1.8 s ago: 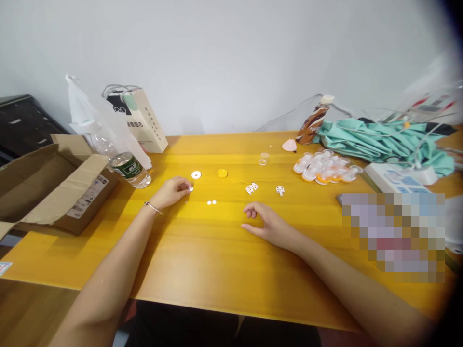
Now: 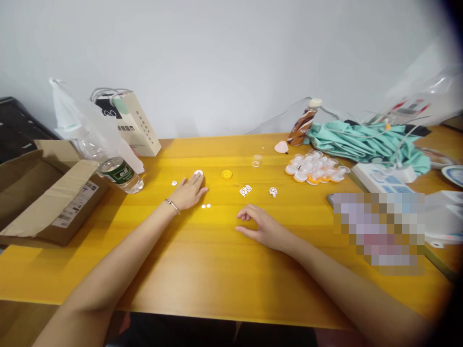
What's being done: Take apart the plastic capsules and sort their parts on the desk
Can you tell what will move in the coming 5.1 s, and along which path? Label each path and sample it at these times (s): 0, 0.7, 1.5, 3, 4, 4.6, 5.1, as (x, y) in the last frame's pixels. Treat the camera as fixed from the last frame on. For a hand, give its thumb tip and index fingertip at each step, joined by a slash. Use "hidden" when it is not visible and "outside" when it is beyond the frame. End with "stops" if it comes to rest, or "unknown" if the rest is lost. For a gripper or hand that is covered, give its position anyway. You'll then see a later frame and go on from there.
orange round capsule base: hidden hidden (297, 183) (236, 228) (233, 231) stops
clear plastic capsule lid: hidden hidden (296, 181) (236, 225) (233, 228) (234, 232) (226, 226)
left hand: (206, 188)/(204, 174) (203, 191)/(205, 177) (178, 189)/(181, 182) (232, 229)/(245, 216) (237, 244)/(245, 215) (232, 240)/(249, 220) (238, 239)/(235, 224)
right hand: (239, 227)/(240, 221) (242, 219)/(241, 219) (296, 181)/(299, 174) (236, 233)/(235, 228) (230, 238)/(230, 225) (230, 239)/(232, 226) (230, 239)/(237, 230)

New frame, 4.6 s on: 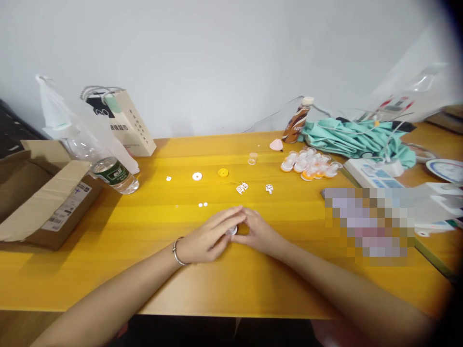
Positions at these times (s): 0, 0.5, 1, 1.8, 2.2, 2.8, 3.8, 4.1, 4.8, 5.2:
clear plastic capsule lid: (231, 229) (223, 224) (229, 168) (245, 156) stops
white cutout wheel with stem: hidden hidden hidden hidden hidden (215, 204) (227, 227) (222, 219) (228, 224) (229, 219)
left hand: (229, 237)/(246, 216) (235, 236)/(232, 221) (229, 172)/(229, 159) (243, 159)/(241, 142) (232, 210)/(239, 201) (215, 210)/(219, 202) (227, 231)/(233, 219) (222, 225)/(226, 212) (224, 228)/(232, 219) (226, 223)/(232, 216)
right hand: (228, 236)/(229, 223) (227, 237)/(234, 227) (230, 237)/(232, 227) (231, 238)/(232, 227) (231, 237)/(233, 227) (230, 238)/(226, 228) (231, 228)/(231, 228) (228, 220)/(223, 216) (232, 224)/(222, 224) (232, 220)/(232, 229)

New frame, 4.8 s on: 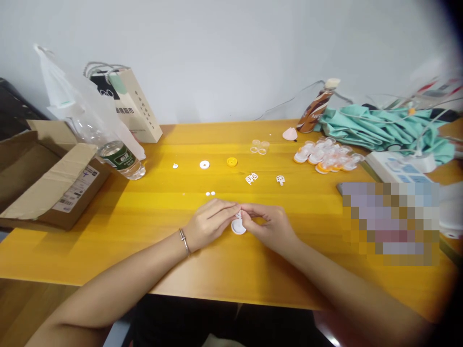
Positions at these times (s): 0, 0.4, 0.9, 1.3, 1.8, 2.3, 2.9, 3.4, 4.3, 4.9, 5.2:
white cutout wheel with stem: (239, 214) (239, 209) (235, 205) (234, 202) (232, 204) (233, 203) (231, 201) (238, 206) stops
flat white cutout piece: hidden hidden hidden (240, 205) (244, 199) (258, 179) stops
left hand: (234, 218)/(243, 209) (236, 213)/(243, 206) (235, 212)/(238, 203) (236, 208)/(236, 201) (234, 210)/(233, 202) (233, 209)/(235, 201) (228, 201)/(235, 195) (239, 211)/(238, 202) (232, 215)/(242, 204) (229, 214)/(240, 202) (234, 212)/(241, 202)
right hand: (242, 214)/(232, 214) (242, 210)/(242, 219) (240, 205)/(240, 204) (242, 202)/(242, 205) (247, 193)/(249, 198) (259, 179)/(259, 178) (236, 209)/(233, 204) (238, 210)/(236, 213) (239, 209)/(233, 207) (239, 208)/(232, 205) (241, 203)/(236, 205)

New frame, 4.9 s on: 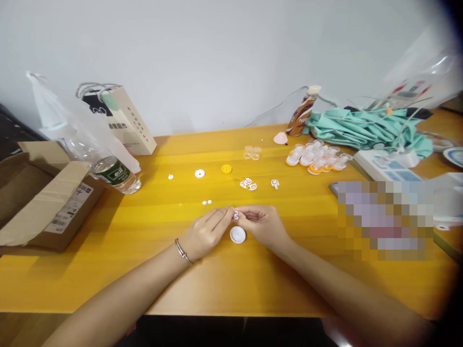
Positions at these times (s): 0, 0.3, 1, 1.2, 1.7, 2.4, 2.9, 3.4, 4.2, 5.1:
white plastic disc: (237, 234) (237, 234) (237, 234) (237, 234) (237, 234) (237, 234) (237, 234) (234, 230) (214, 170) (217, 170)
white cutout wheel with stem: (236, 216) (235, 214) (221, 207) (226, 208) (225, 210) (287, 184) (279, 182) stops
flat white cutout piece: hidden (237, 215) (246, 199) (247, 187) (239, 192) stops
left hand: (226, 223)/(235, 210) (231, 220)/(236, 210) (222, 214)/(224, 206) (225, 216)/(228, 207) (225, 217)/(227, 207) (230, 225)/(235, 209) (239, 248)/(242, 223) (237, 241)/(238, 226) (216, 172)/(216, 172) (235, 232)/(240, 230)
right hand: (235, 217)/(228, 213) (236, 212)/(232, 213) (247, 196)/(250, 199) (248, 186)/(248, 188) (241, 199)/(239, 198) (286, 180)/(287, 178) (283, 174)/(285, 178) (238, 236)/(239, 229) (241, 235)/(239, 227) (237, 237)/(241, 227)

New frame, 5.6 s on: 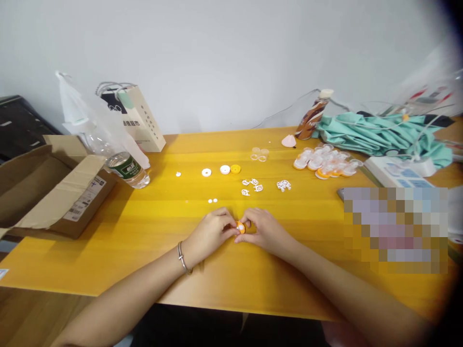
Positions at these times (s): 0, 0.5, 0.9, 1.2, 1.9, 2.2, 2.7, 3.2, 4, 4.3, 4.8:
tiny white gear: hidden hidden hidden (235, 228) (235, 227) (224, 214) (208, 197) stops
tiny white gear: hidden hidden hidden hidden hidden (239, 228) (239, 227) (239, 227) (239, 226) (239, 224) (227, 210)
left hand: (241, 231)/(241, 231) (238, 231)/(236, 232) (235, 232)/(235, 232) (235, 230)/(234, 230) (233, 230)/(232, 232) (225, 217)/(227, 218) (206, 198)/(209, 199) (207, 198)/(212, 198) (240, 229)/(242, 229) (240, 227)/(240, 227) (239, 223)/(237, 225)
right hand: (235, 242)/(243, 227) (237, 236)/(242, 227) (237, 235)/(241, 227) (236, 237)/(242, 227) (235, 237)/(241, 228) (235, 237)/(242, 228) (236, 236)/(242, 227) (235, 235)/(241, 226) (236, 235)/(242, 227) (235, 235)/(242, 227) (237, 232)/(243, 227)

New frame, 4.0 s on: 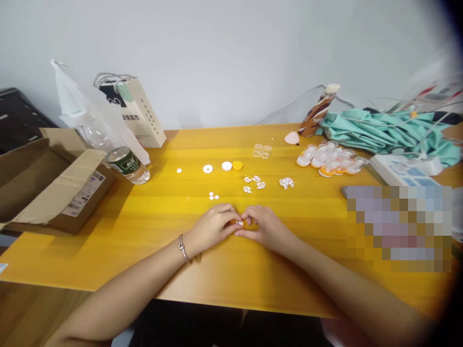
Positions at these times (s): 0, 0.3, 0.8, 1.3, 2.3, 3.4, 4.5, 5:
tiny white gear: (241, 223) (241, 221) (228, 207) (217, 194) stops
left hand: (242, 226)/(244, 226) (242, 224)/(242, 224) (241, 220)/(239, 222) (219, 193)/(218, 194) (232, 219)/(233, 216) (236, 224)/(236, 220) (181, 197)/(181, 197) (183, 196)/(184, 198)

